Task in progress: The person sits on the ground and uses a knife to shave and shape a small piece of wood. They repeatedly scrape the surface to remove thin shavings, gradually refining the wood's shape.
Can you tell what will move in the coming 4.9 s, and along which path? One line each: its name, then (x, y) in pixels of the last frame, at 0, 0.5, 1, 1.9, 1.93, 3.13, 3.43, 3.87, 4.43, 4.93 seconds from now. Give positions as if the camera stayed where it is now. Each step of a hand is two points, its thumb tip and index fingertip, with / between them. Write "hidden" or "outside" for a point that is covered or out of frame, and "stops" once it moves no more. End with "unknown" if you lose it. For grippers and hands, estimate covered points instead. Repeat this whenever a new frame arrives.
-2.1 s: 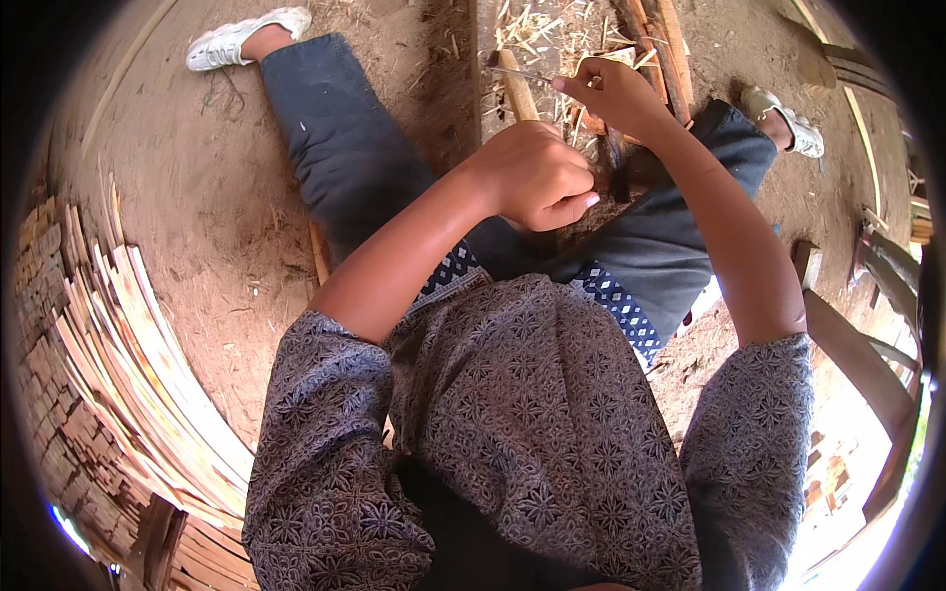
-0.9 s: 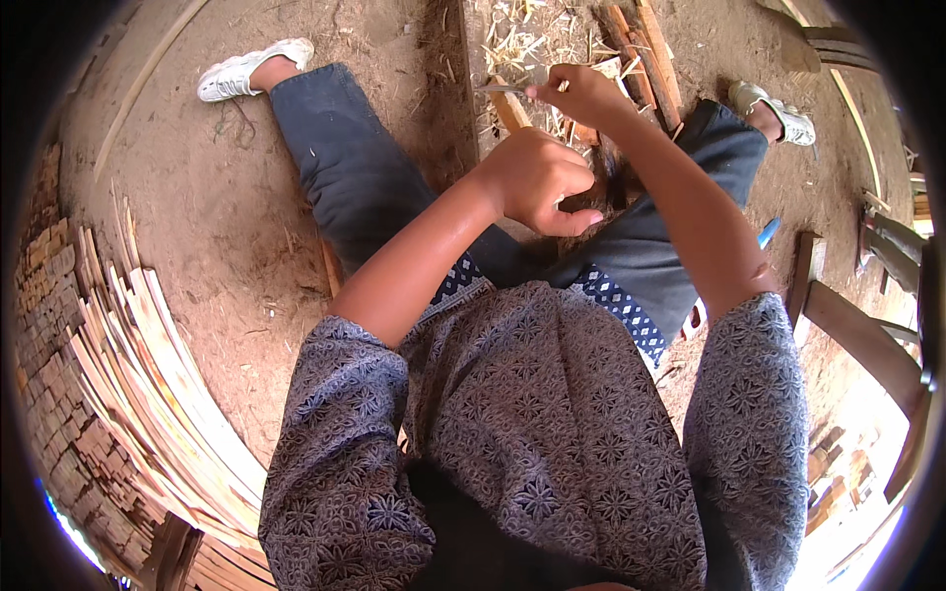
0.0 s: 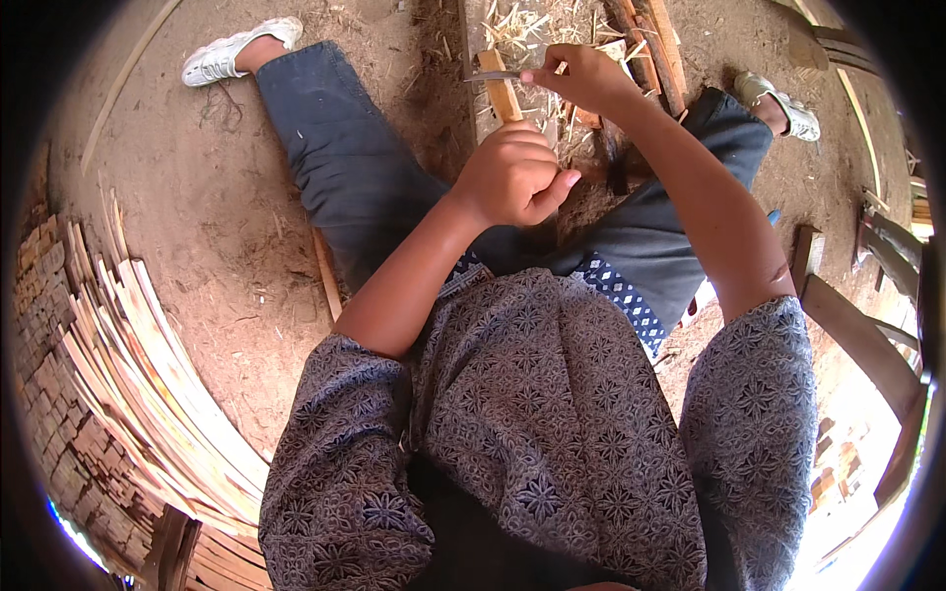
small carving knife: (511, 74) (508, 50) (498, 53) (519, 85) (519, 86) (496, 79) (511, 61) (494, 90) (513, 53) (529, 87)
small pale wood piece: (507, 106) (499, 98) (502, 92) (511, 103) (512, 103) (518, 84) (521, 81) (513, 81) (508, 82) (507, 85)
left hand: (570, 171)/(531, 187) (563, 152)/(527, 174) (564, 137)/(529, 163) (582, 194)/(536, 177) (581, 194)/(534, 175) (526, 112)/(505, 141) (517, 106)/(495, 144) (500, 109)/(495, 145) (536, 123)/(516, 152) (567, 133)/(532, 153)
right hand: (520, 79)/(550, 76) (513, 59)/(543, 68) (509, 61)/(537, 64) (533, 96)/(562, 92) (534, 94)/(563, 90) (514, 90)/(533, 97) (517, 69)/(531, 79) (509, 102)/(532, 105) (515, 59)/(535, 66) (545, 94)/(567, 94)

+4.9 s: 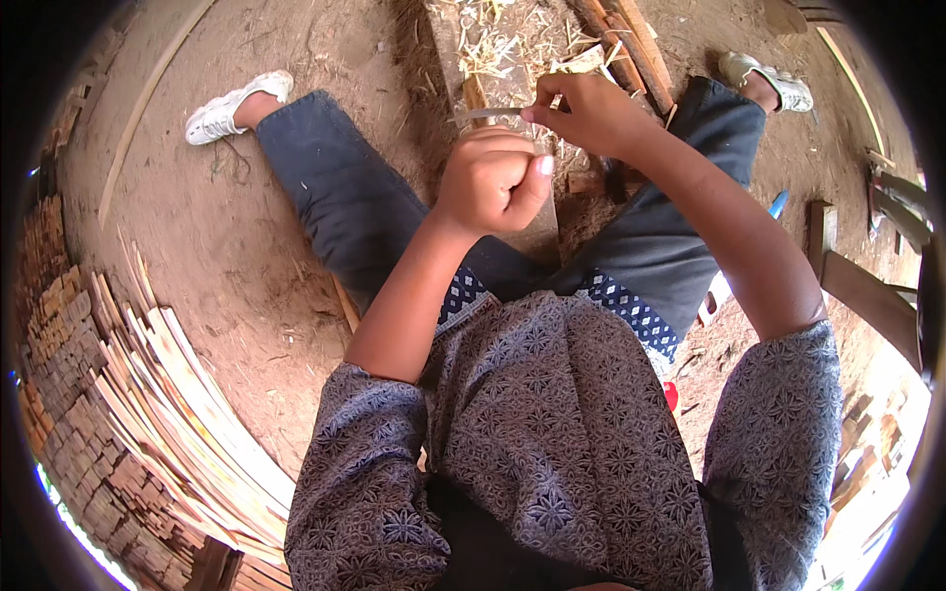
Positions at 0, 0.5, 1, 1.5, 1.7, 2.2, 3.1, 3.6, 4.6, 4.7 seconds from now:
small carving knife: (510, 111) (502, 76) (501, 96) (484, 72) (496, 112) (500, 66) (505, 73) (526, 112) (507, 100) (508, 95)
left hand: (545, 156)/(516, 180) (541, 159)/(511, 186) (556, 167)/(518, 190) (503, 150)/(493, 176) (503, 135)/(499, 160) (527, 130)/(516, 160) (555, 150)/(523, 179) (555, 157)/(515, 177) (549, 161)/(513, 181) (551, 163)/(512, 183)
right hand: (526, 116)/(550, 112) (506, 83)/(529, 87) (512, 103)/(538, 100) (491, 85)/(516, 88) (509, 118)/(536, 116) (502, 73)/(523, 73) (505, 81)/(528, 78) (535, 115)/(562, 117) (515, 102)/(542, 100) (517, 102)/(544, 99)

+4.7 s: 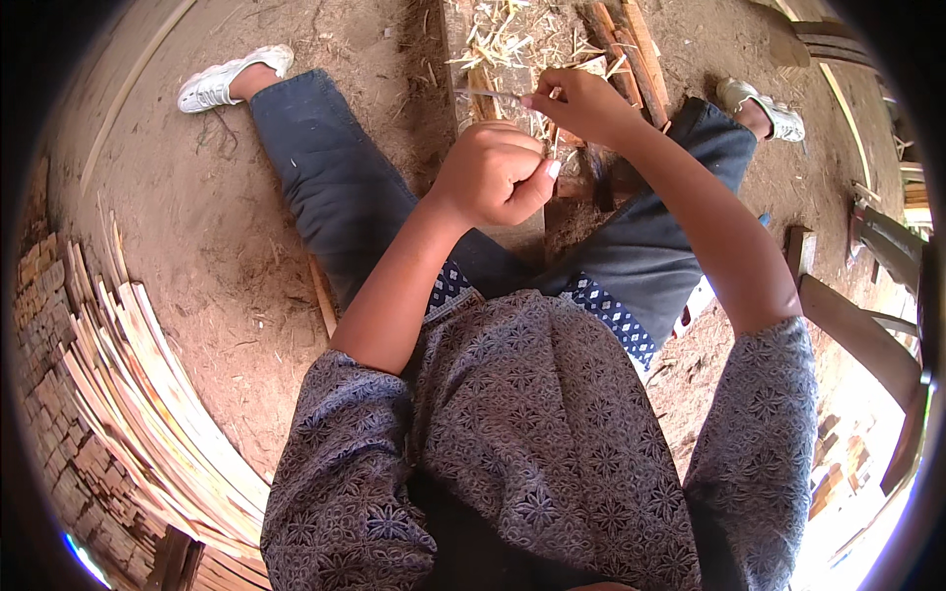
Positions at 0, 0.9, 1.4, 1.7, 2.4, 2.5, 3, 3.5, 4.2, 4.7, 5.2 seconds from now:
small carving knife: (513, 96) (511, 87) (493, 71) (506, 83) (527, 74) (528, 80) (524, 112) (498, 77) (500, 71) (503, 110) (514, 69)
left hand: (554, 165)/(512, 181) (539, 148)/(503, 173) (534, 167)/(507, 189) (544, 161)/(511, 183) (567, 168)/(530, 185) (565, 167)/(525, 184) (566, 174)/(527, 185) (556, 158)/(523, 179) (544, 138)/(515, 164) (531, 132)/(513, 152) (556, 122)/(529, 149)
right hand: (521, 104)/(547, 104) (515, 89)/(538, 96) (498, 76)/(520, 75) (516, 92)/(539, 98) (532, 84)/(551, 84) (534, 82)/(554, 84) (535, 117)/(559, 114) (504, 84)/(523, 86) (502, 75)/(524, 78) (518, 115)/(543, 116) (518, 80)/(538, 80)

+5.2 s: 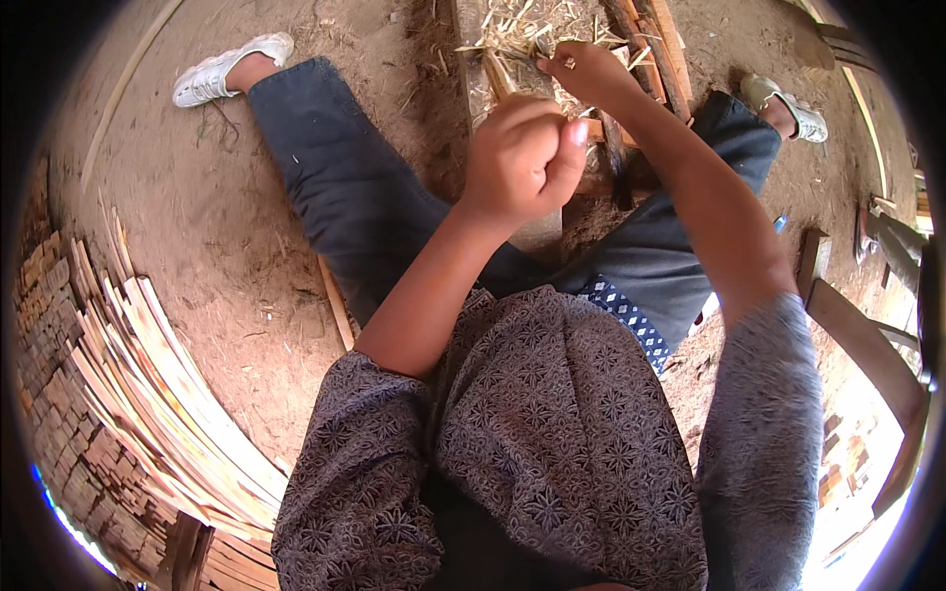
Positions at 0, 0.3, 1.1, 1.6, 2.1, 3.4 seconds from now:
small carving knife: (529, 56) (522, 64) (506, 45) (498, 91) (532, 43) (463, 76)
small pale wood piece: (506, 89) (500, 101) (502, 99) (502, 100) (496, 86) (490, 74)
left hand: (580, 123)/(549, 150) (551, 148)/(521, 169) (554, 149)/(528, 171) (541, 137)/(520, 162) (500, 109)/(492, 149) (415, 51)/(389, 99)
right hand: (534, 68)/(555, 68) (528, 77)/(550, 83) (514, 54)/(535, 60) (510, 102)/(536, 104) (531, 56)/(557, 59) (483, 103)/(482, 90)

